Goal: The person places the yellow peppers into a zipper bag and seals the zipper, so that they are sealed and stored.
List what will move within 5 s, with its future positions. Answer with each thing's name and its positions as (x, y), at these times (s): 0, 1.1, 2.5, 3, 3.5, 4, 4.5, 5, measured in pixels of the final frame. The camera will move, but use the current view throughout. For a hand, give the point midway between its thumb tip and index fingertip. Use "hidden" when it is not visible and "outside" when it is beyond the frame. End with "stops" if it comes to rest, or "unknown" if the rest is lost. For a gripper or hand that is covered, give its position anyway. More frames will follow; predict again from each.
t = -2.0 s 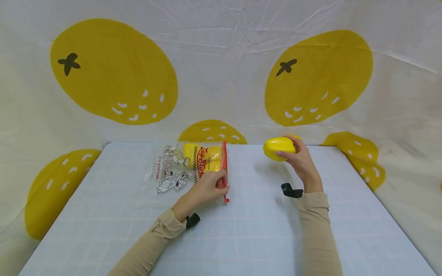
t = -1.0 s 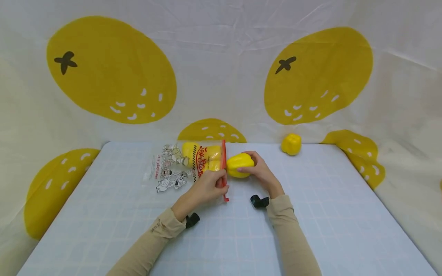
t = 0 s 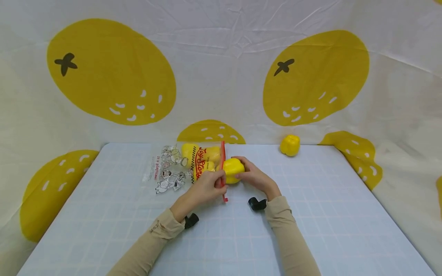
elongated yellow pepper: (231, 170) (222, 170) (217, 168) (211, 168) (207, 168) stops
right hand: (232, 168) (227, 171) (236, 173) (232, 178) (231, 177) (279, 137) (297, 140) (292, 145)

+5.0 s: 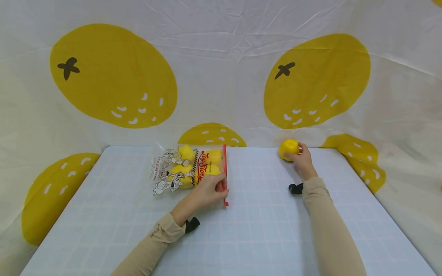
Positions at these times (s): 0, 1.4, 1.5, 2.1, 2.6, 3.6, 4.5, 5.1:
round yellow bell pepper: (289, 150) (241, 167) (238, 168) (232, 174) (222, 176) (211, 173) (212, 175) (208, 179)
right hand: (293, 148) (239, 164) (236, 166) (228, 173) (224, 174) (223, 180) (225, 184) (230, 170)

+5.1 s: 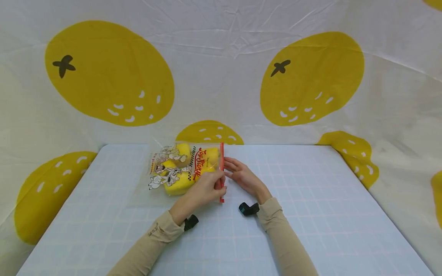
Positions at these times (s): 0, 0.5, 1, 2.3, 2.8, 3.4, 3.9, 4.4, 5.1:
left hand: (225, 189) (224, 189) (224, 192) (218, 197) (219, 197) (219, 195) (219, 196) stops
right hand: (227, 168) (224, 167) (226, 171) (221, 203) (219, 201) (218, 200) (219, 193) stops

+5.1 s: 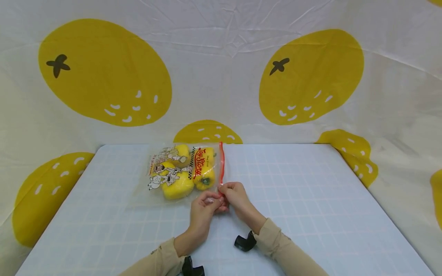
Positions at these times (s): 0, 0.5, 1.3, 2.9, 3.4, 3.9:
right hand: (217, 191) (219, 188) (217, 179) (217, 156) (219, 171) (221, 171)

